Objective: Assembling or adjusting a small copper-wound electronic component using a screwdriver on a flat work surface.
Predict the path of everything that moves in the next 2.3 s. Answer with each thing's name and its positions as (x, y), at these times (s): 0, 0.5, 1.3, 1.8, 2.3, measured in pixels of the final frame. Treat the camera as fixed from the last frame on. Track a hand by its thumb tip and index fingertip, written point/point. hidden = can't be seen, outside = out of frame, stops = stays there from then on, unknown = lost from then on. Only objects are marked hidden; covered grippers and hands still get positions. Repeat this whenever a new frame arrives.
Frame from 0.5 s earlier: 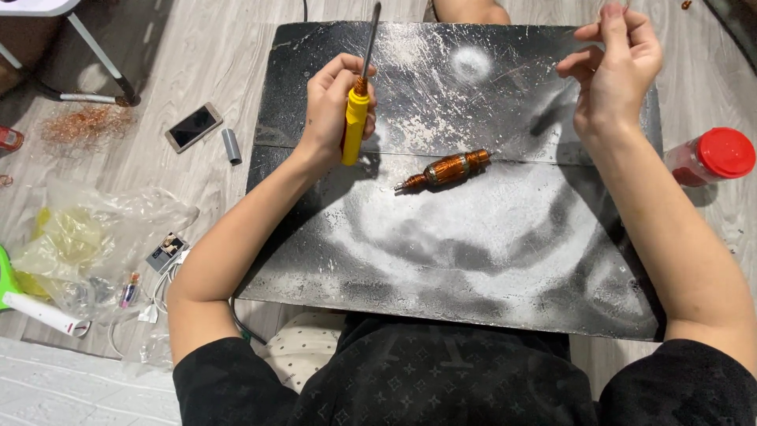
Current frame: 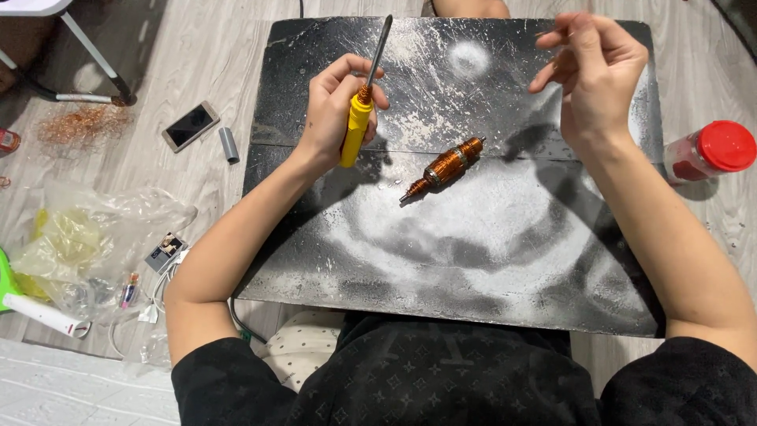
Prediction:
yellow-handled screwdriver: (362, 102) (370, 110) (375, 113) (400, 154) (426, 202)
left hand: (364, 80)/(381, 74) (374, 85)/(395, 68) (383, 85)/(400, 62) (412, 121)/(425, 99) (438, 168)/(451, 167)
right hand: (579, 21)/(560, 25) (502, 91)/(495, 95) (514, 80)/(504, 88) (454, 121)/(449, 122) (454, 114)/(462, 119)

